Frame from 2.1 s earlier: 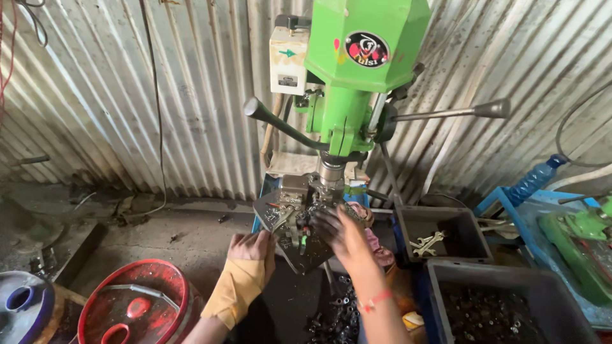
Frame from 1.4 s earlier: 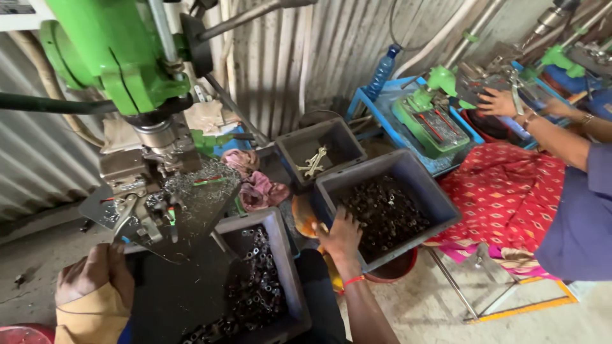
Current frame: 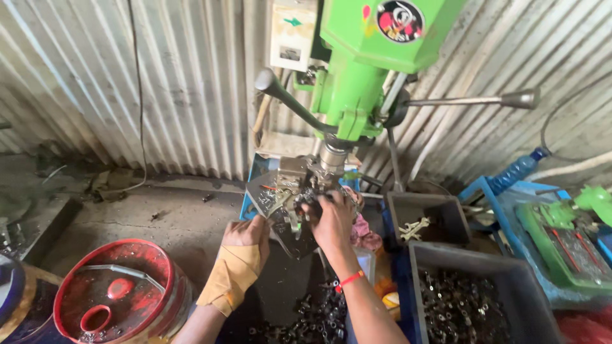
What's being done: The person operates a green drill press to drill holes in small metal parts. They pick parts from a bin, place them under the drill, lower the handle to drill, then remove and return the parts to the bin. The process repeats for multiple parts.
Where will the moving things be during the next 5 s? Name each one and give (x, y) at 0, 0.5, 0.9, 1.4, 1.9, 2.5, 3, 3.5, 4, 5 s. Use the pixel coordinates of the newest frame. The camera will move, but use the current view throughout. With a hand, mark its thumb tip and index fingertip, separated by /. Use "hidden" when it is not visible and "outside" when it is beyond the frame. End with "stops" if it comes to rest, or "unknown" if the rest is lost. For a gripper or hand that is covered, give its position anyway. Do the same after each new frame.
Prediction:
drill press feed handle: (469, 100) (469, 100) (469, 100) (469, 100) (510, 138) (464, 148) (456, 164) (449, 165) (448, 158) (445, 165)
metal toggle clamp lever: (277, 204) (283, 214) (289, 218) (283, 218) hidden hidden hidden hidden hidden hidden
small dark metal part: (312, 204) (324, 203) (327, 204) (326, 207) hidden hidden hidden hidden hidden hidden
left hand: (268, 226)/(264, 228) (277, 234)/(273, 232) (279, 239)/(274, 241) (263, 228)/(259, 228) (298, 183)/(292, 172) (298, 169)/(298, 167) (291, 177)/(290, 176) (287, 178)/(287, 176) (292, 172)/(291, 171) (302, 169)/(299, 169)
right hand: (305, 206)/(317, 198) (328, 211)/(334, 204) (330, 210)/(333, 204) (337, 212)/(340, 203) outside/(570, 128) (603, 177)/(533, 207) (593, 203)/(524, 234) (579, 212)/(510, 239) (565, 210)/(506, 235) (535, 214)/(492, 240)

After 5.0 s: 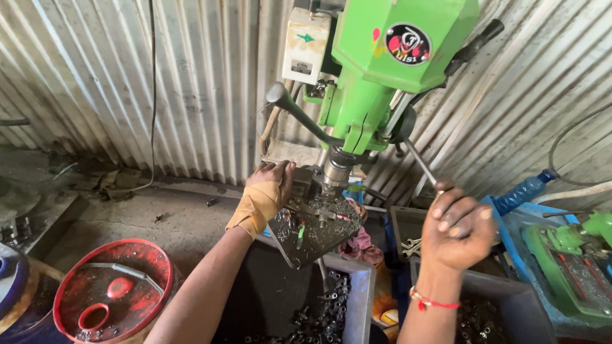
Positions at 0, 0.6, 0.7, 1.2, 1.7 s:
drill press feed handle: (423, 164) (473, 133) stops
small dark metal part: hidden (315, 213) (318, 218) (395, 269) hidden
left hand: (292, 165)/(291, 166) (264, 246)/(263, 239) (263, 254)/(262, 237) (285, 250)/(278, 220) (243, 261)/(239, 238)
right hand: (496, 208)/(459, 234) (336, 205)/(323, 205) (334, 208)/(324, 208) (422, 258)/(401, 258) (293, 267)/(293, 246)

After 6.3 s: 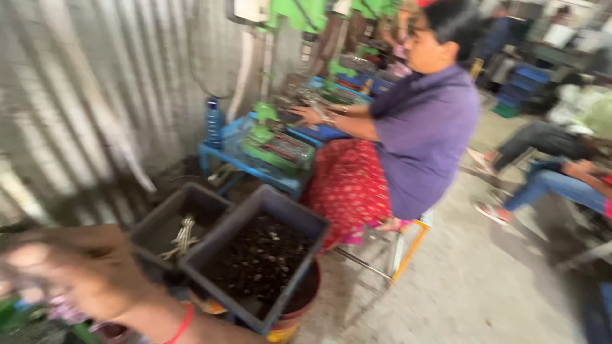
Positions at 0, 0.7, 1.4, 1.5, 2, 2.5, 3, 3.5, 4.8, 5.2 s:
left hand: (76, 236)/(56, 229) outside outside outside outside outside outside outside outside outside
right hand: outside outside outside outside outside outside outside outside outside (36, 130)/(37, 195)

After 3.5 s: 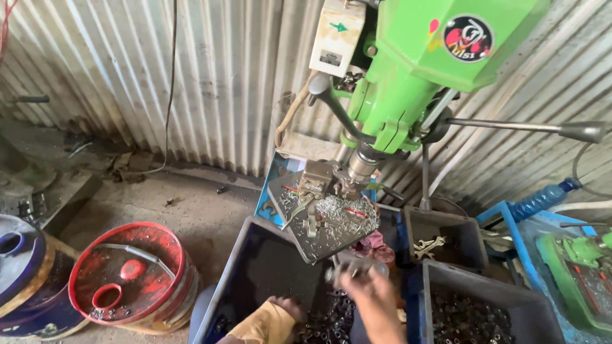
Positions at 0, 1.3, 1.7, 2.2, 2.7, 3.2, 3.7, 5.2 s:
drill press feed handle: (521, 127) (482, 135) (470, 145) (469, 147) (463, 152) (463, 156) (461, 152) (522, 126)
small dark metal part: (346, 271) hidden hidden hidden hidden hidden hidden (448, 291)
left hand: (300, 334)/(301, 315) (327, 169)/(318, 160) (330, 166)/(320, 158) (332, 164)/(322, 157) (328, 167)/(319, 158) (328, 167)/(319, 159) (329, 164)/(320, 155) (294, 322)/(291, 300)
right hand: (343, 276)/(342, 271) outside/(565, 173) (595, 180)/(534, 205) (579, 188)/(527, 215) (565, 201)/(516, 227) (561, 206)/(512, 235) (554, 204)/(509, 231) (469, 283)/(442, 272)

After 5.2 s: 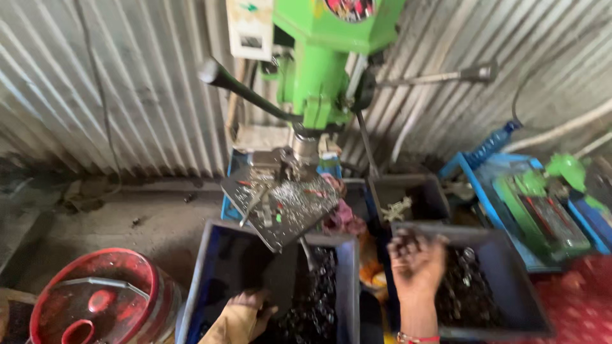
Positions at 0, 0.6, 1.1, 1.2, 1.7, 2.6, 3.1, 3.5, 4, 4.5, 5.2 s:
bunch of metal ring parts: hidden hidden hidden hidden hidden hidden hidden hidden (314, 302) (334, 281) (286, 198)
left hand: (277, 310)/(271, 290) (331, 312)/(321, 270) (311, 303)/(314, 279) (306, 299)/(312, 278) (288, 323)/(294, 311) (259, 336)/(274, 305) (259, 331)/(263, 303) (253, 321)/(262, 302) (251, 314)/(261, 294) (244, 318)/(254, 297) (253, 305)/(257, 289)
right hand: (426, 235)/(402, 230) (319, 262)/(312, 244) (324, 278)/(312, 260) (325, 284)/(311, 264) (316, 297)/(300, 286) (301, 322)/(291, 291) (301, 328)/(291, 300) (300, 319)/(291, 308) (307, 324)/(291, 305) (331, 287)/(333, 280) (302, 243)/(303, 232)

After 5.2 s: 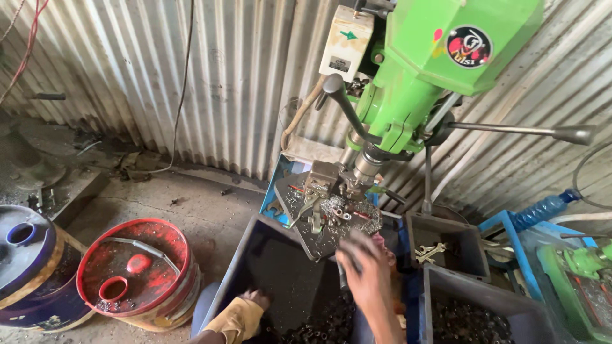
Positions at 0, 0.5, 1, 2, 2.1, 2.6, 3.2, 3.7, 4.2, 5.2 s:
handful of metal ring parts: hidden hidden (347, 232) (336, 225) (336, 225) (336, 225) (336, 225) (336, 225) (336, 225) hidden
few small metal ring parts: hidden hidden hidden hidden hidden hidden (342, 329) (377, 316) (361, 211) hidden
left hand: (272, 308)/(279, 293) (349, 338)/(358, 323) (325, 336)/(320, 313) outside/(312, 323) outside/(324, 326) outside/(329, 321) outside/(329, 328) outside/(338, 321) outside/(345, 332) (318, 337)/(326, 312)
right hand: (338, 258)/(342, 248) (340, 291)/(331, 292) (368, 227)/(362, 220) (343, 330)/(339, 309) (333, 343)/(325, 313) outside/(329, 335) outside/(328, 336) (367, 322)/(365, 308) (352, 231)/(359, 214) (317, 330)/(324, 304)

